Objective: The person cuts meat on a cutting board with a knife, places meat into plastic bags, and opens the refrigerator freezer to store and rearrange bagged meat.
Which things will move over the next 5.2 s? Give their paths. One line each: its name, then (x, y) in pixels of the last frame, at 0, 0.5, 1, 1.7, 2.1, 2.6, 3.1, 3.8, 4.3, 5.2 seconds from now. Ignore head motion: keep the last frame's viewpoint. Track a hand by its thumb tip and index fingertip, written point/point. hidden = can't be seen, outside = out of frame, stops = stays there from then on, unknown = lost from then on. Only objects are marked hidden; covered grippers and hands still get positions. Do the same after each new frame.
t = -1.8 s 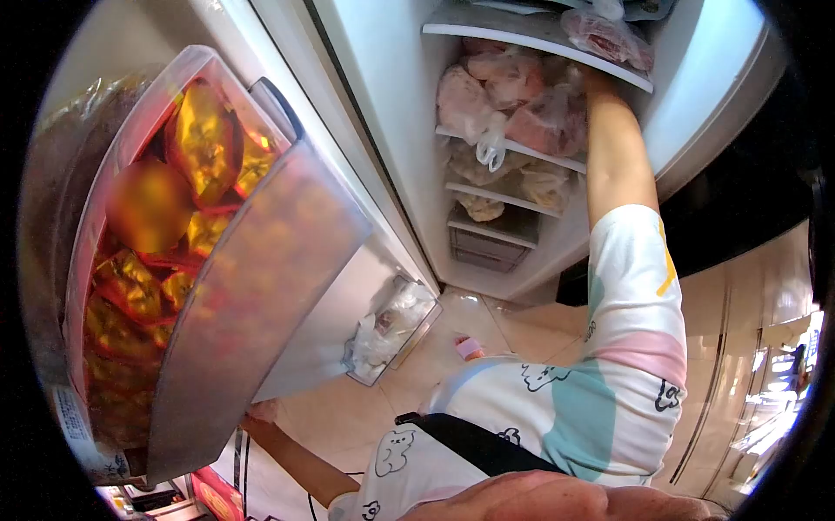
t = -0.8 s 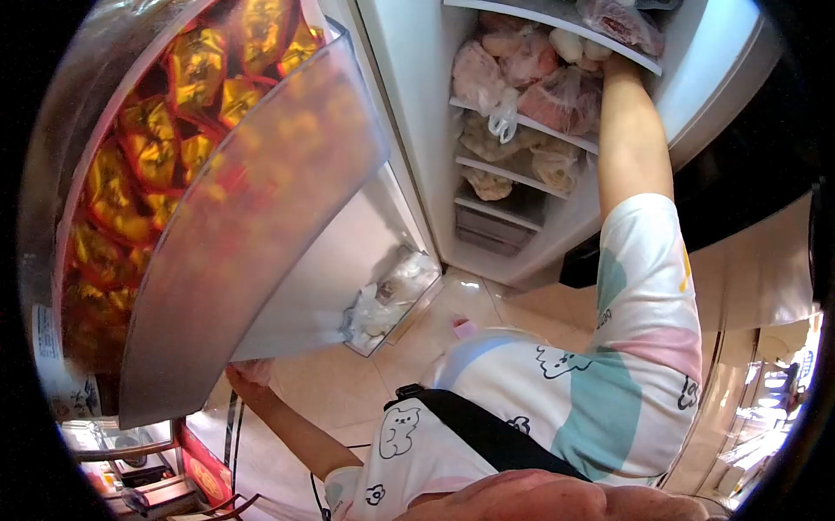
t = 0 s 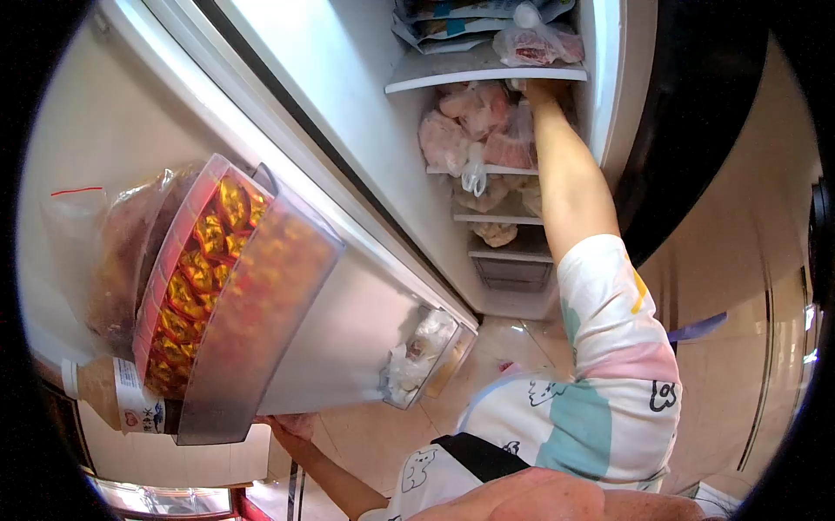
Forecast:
freezer door: (248, 287) (248, 287) (248, 287) (248, 287) (248, 287) (248, 287) (320, 387) (384, 408) (453, 337) (358, 422)
clear plastic bag: (295, 425) (294, 423) (294, 419) (290, 420) (291, 424) (299, 436) (313, 457) (358, 484) (410, 456) (389, 481)
chunk of raw pork: hidden hidden hidden (290, 420) (292, 426) (299, 437) (314, 459) (357, 490) (404, 460) (394, 483)
small knotted bag of pale food: hidden hidden hidden hidden hidden hidden hidden (393, 485) (435, 470) hidden
left hand: (262, 416)/(268, 395) (265, 420)/(262, 400) (274, 415)/(276, 398) (276, 419)/(279, 400) (279, 424)/(284, 411) (284, 437)/(286, 417) (297, 458)/(302, 441) (349, 498)/(335, 461) (401, 461)/(399, 429) (369, 491)/(370, 461)
right hand: (523, 58)/(544, 42) (503, 72)/(515, 55) (472, 111)/(477, 95) (436, 395)/(436, 377) (425, 451)/(422, 433) (456, 467)/(453, 454) (544, 453)/(543, 440) (526, 460)/(521, 430) (486, 428)/(515, 380) (477, 461)/(466, 430)

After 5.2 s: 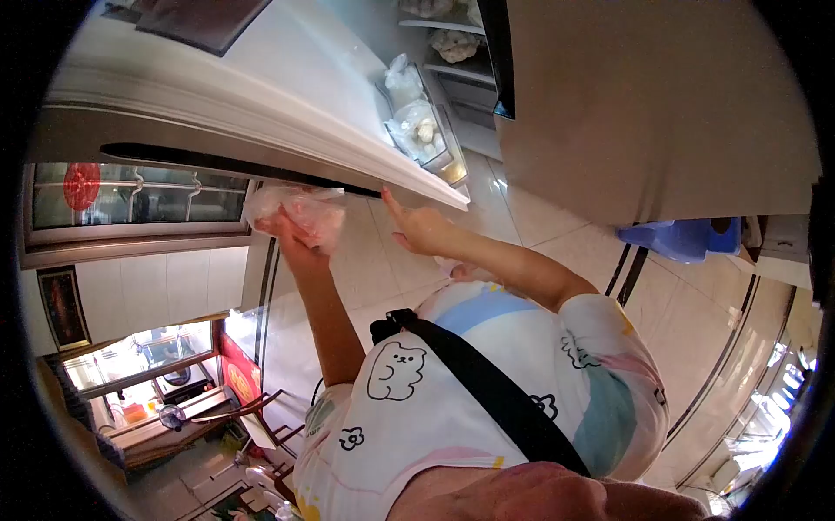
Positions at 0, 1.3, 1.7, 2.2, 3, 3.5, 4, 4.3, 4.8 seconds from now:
freezer door: (274, 124) (357, 3) (357, 3) hidden hidden hidden hidden hidden hidden
clear plastic bag: (299, 215) (246, 173) (232, 128) (202, 109) (181, 85) (165, 92) (154, 96) (149, 102) (148, 112)
chunk of raw pork: (303, 219) (247, 175) (233, 130) (203, 113) (182, 85) (166, 92) (156, 96) (150, 103) (148, 112)
small knotted bag of pale food: hidden (276, 169) (241, 115) (204, 90) (187, 72) (169, 82) (160, 86) (155, 90) (155, 101)
left hand: (274, 217)/(287, 192) (222, 177)/(243, 144) (223, 130)/(226, 124) (203, 115)/(207, 116) (180, 87)/(179, 88) (163, 97)/(162, 96) (151, 99)/(151, 100) (145, 106)/(146, 106) (143, 114)/(144, 114)
right hand: (402, 233)/(394, 188) (253, 158)/(256, 159) (228, 118)/(229, 119) (191, 92)/(194, 93) (178, 83)/(180, 82) (162, 91)/(164, 90) (155, 90)/(156, 90) (149, 96)/(150, 98) (151, 106)/(151, 108)

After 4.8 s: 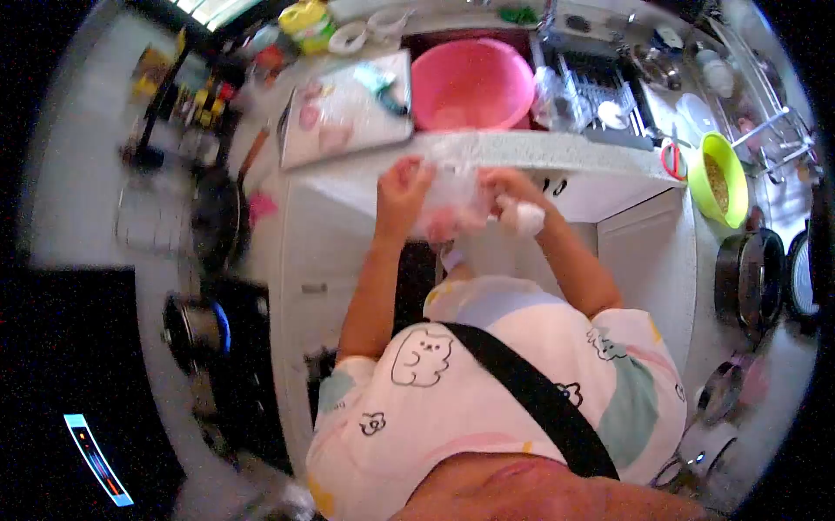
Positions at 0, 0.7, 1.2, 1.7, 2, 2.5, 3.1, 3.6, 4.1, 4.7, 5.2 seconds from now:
clear plastic bag: (450, 198) (444, 89) (466, 92) (495, 67) (471, 59) (452, 89) (452, 107) (446, 123) (454, 115) (467, 109) (470, 103)
chunk of raw pork: (450, 220) (445, 100) (473, 102) (502, 73) (475, 63) (454, 90) (448, 103) (449, 135) (459, 117) (480, 78) (496, 87)
small knotted bag of pale food: (519, 216) (614, 103) (604, 19) stops
left hand: (425, 167)/(426, 175) (421, 71)/(423, 70) (440, 74)/(442, 78) (471, 41)/(471, 52) (432, 50)/(438, 52) (406, 91)/(409, 97) (426, 93)/(426, 97) (426, 111)/(416, 113) (428, 110)/(426, 114) (433, 105)/(432, 107) (435, 97)/(431, 100)
right hand: (485, 181)/(474, 186) (634, 91)/(626, 98) (621, 31)/(609, 30) (500, 64)/(491, 49) (502, 59)/(503, 57) (497, 95)/(497, 90) (487, 132)/(459, 105) (467, 135)/(452, 118) (474, 113)/(466, 98) (491, 86)/(486, 81) (508, 84)/(499, 95)

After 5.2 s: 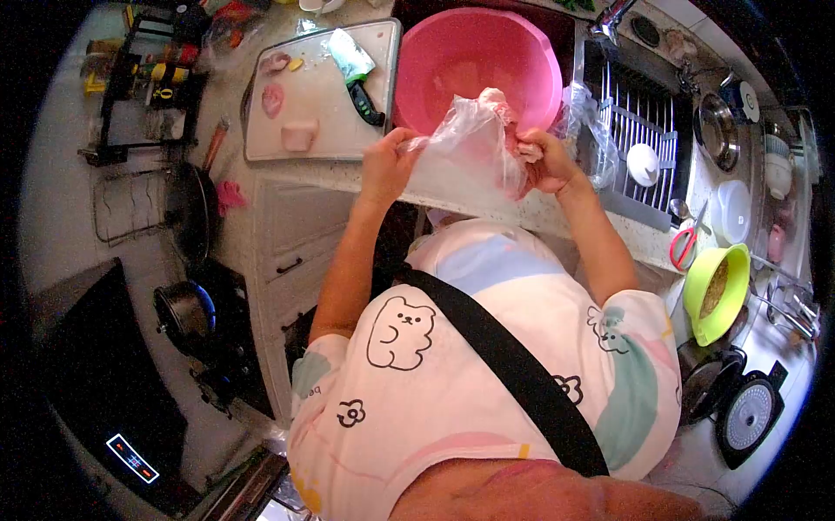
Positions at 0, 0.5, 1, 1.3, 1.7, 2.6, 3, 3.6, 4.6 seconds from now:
clear plastic bag: (467, 154) (471, 125) (411, 115) (434, 108) (440, 126) (449, 153) (449, 153) (442, 160) (424, 150)
chunk of raw pork: (509, 134) (509, 116) (540, 107) (542, 82) (536, 88) (523, 106) (508, 120) (457, 126) (478, 129)
left hand: (421, 139)/(416, 136) (453, 132)/(451, 125) (397, 122)/(400, 113) (411, 116)/(409, 108) (426, 132)/(419, 135) (436, 159)/(429, 152) (435, 156)/(426, 153) (417, 142)/(432, 126) (407, 151)/(407, 141)
right hand: (525, 135)/(508, 147) (511, 105)/(496, 127) (557, 95)/(543, 112) (569, 81)/(529, 95) (563, 87)/(521, 102) (557, 99)/(514, 116) (543, 109)/(501, 130) (479, 152)/(481, 109) (499, 142)/(499, 105)

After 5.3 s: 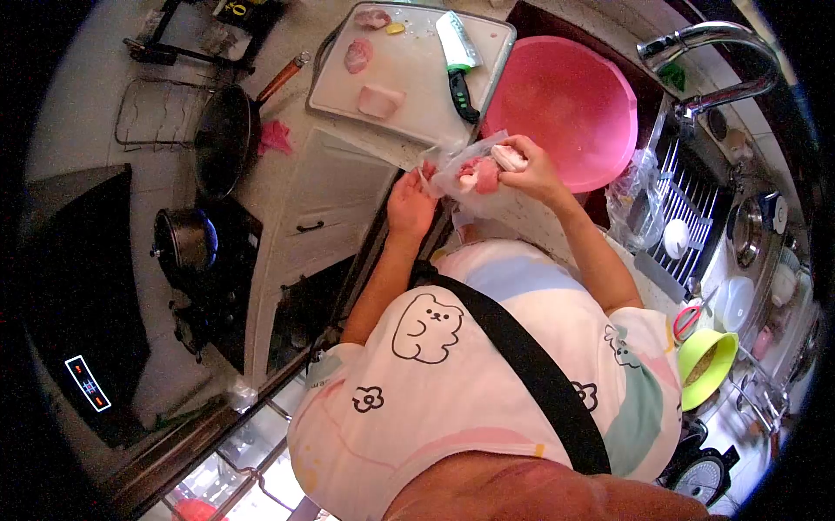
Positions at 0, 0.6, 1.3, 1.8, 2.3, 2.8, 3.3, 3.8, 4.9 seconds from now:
clear plastic bag: (467, 176) (438, 158) (513, 186) (424, 266) (403, 434) (389, 480) (399, 511) outside outside
chunk of raw pork: (488, 169) (457, 163) (491, 200) (401, 280) (400, 435) (390, 482) (406, 513) outside outside
left hand: (419, 175)/(423, 161) (443, 176)/(448, 156) (459, 211)/(482, 179) (413, 276)/(395, 262) (401, 415)/(394, 401) (389, 485)/(384, 476) (405, 520)/(406, 516) outside outside
right hand: (504, 174)/(502, 147) (470, 173)/(479, 146) (506, 170)/(486, 158) (436, 245)/(416, 233) (403, 462)/(386, 458) (382, 483)/(379, 487) (396, 513)/(396, 513) outside outside

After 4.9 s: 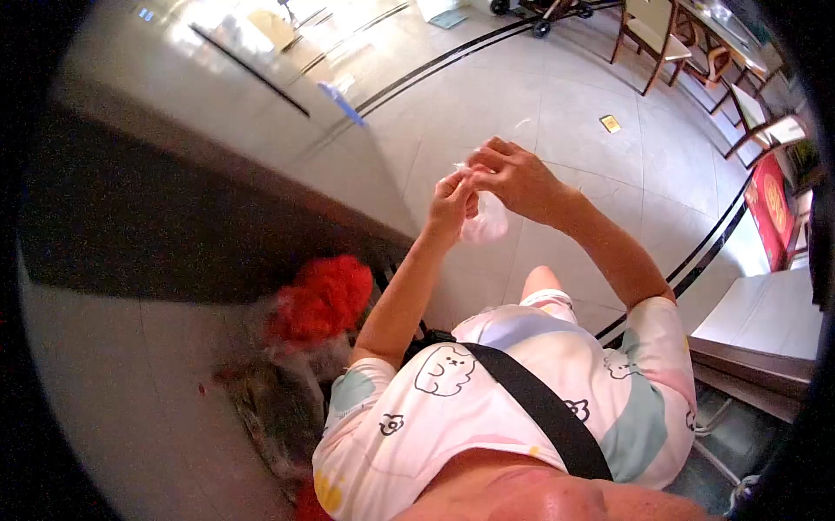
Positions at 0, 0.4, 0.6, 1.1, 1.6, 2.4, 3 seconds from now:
freezer door: (196, 104) (196, 104) (196, 104) (196, 104) (196, 104) (196, 104) (223, 154)
clear plastic bag: (483, 212) (490, 81) (465, 35) (404, 13) (363, 5) (361, 44) (320, 77)
chunk of raw pork: (484, 224) (491, 87) (468, 37) (405, 15) (365, 5) (363, 43) (325, 74)
left hand: (463, 169)/(479, 178) (476, 63)/(484, 71) (453, 28)/(467, 38) (404, 12)/(404, 11) (350, 6)/(348, 6) (329, 35)/(329, 41) (305, 127)/(298, 133)
right hand: (483, 174)/(477, 174) (467, 55)/(463, 55) (452, 27)/(447, 27) (404, 11)/(401, 7) (346, 4)/(353, 11) (349, 54)/(350, 57) (311, 79)/(312, 81)

